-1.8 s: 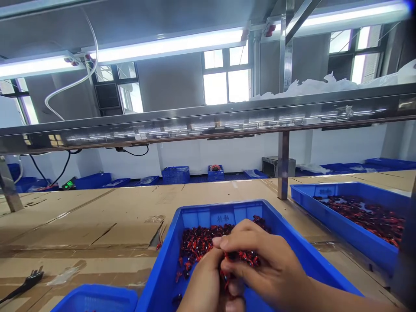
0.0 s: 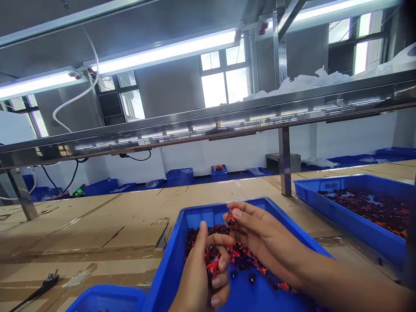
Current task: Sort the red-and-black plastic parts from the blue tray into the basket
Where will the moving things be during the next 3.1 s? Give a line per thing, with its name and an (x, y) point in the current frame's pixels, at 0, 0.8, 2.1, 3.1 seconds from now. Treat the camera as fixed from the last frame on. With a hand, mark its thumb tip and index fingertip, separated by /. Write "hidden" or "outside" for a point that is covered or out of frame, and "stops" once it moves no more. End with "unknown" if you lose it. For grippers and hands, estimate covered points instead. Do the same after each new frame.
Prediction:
left hand: (206, 221)/(227, 241) (207, 227)/(220, 253) (194, 224)/(222, 246) unknown
right hand: (233, 213)/(228, 208) (220, 284)/(216, 269) (234, 217)/(238, 237) outside/(211, 305)

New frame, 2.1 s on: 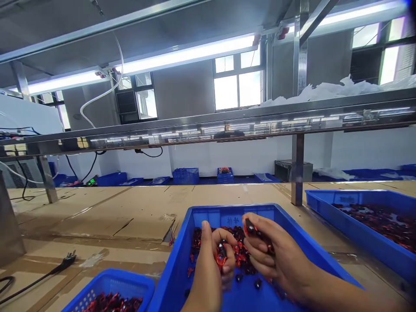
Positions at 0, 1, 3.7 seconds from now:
right hand: (249, 218)/(251, 238) outside/(227, 297) unknown

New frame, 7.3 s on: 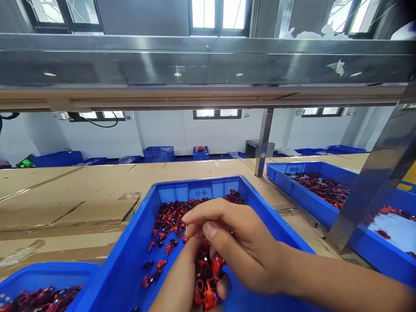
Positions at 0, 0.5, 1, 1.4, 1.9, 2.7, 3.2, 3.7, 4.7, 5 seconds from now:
handful of red-and-black plastic parts: (207, 276) (183, 252) (169, 259) (175, 260) (175, 258) (189, 267) (183, 251) (184, 256) (179, 260) (180, 261)
left hand: (211, 229)/(230, 261) (189, 206)/(206, 241) (182, 215)/(204, 215) (189, 216)/(195, 251) (177, 204)/(204, 225) (193, 207)/(208, 249) (189, 202)/(201, 219) (187, 210)/(197, 237) (178, 205)/(192, 238) (176, 204)/(194, 237)
right hand: (210, 228)/(181, 219) (209, 210)/(197, 204) (222, 195)/(216, 192) (198, 246)/(193, 227) (226, 180)/(219, 195) (198, 243)/(191, 226) (218, 191)/(222, 207) (192, 274)/(180, 253) (189, 260)/(176, 254) (188, 266)/(174, 259)

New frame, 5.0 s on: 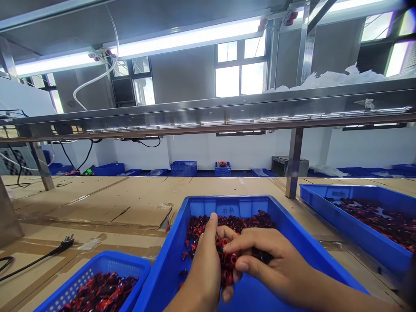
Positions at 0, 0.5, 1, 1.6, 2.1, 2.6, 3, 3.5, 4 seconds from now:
handful of red-and-black plastic parts: (226, 263) (226, 260) (222, 256) (224, 254) (222, 258) (217, 253) (219, 256) (225, 264) (222, 262)
left hand: (220, 214)/(236, 245) (222, 214)/(237, 244) (218, 211)/(237, 224) (221, 214)/(227, 240) (221, 215)/(227, 242) (213, 212)/(220, 242) (213, 216)/(223, 247) stops
right hand: (237, 265)/(226, 256) (236, 246)/(231, 250) (232, 241)/(230, 234) (242, 235)/(241, 237) (246, 258)/(240, 243) (245, 212)/(250, 230) (237, 282)/(223, 266) (253, 267)/(236, 266) (252, 270)/(236, 266)

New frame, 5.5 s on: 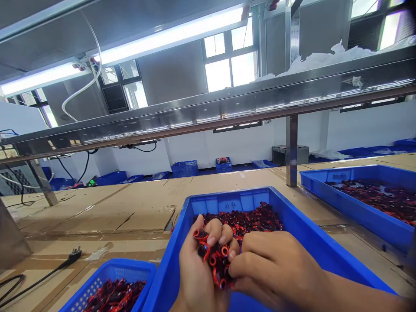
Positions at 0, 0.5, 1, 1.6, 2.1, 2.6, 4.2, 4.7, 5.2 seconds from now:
handful of red-and-black plastic parts: (216, 259) (212, 262) (215, 263) (212, 261) (208, 253) (207, 251) (116, 253) outside hidden
left hand: (203, 217)/(210, 247) (203, 216)/(209, 248) (203, 214)/(216, 250) (202, 217)/(215, 256) (202, 215)/(211, 250) (203, 215)/(208, 249) (157, 202)/(115, 247) (87, 279)/outside outside
right hand: (232, 279)/(233, 280) (230, 286)/(241, 275) outside/(230, 263) (237, 303)/(224, 264) (239, 284)/(222, 262) (238, 245)/(235, 238) unknown

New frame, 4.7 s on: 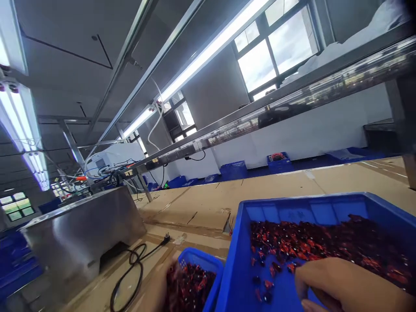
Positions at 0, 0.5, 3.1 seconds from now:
left hand: (181, 255)/(176, 284) outside/(178, 281) (300, 249)/(321, 270)

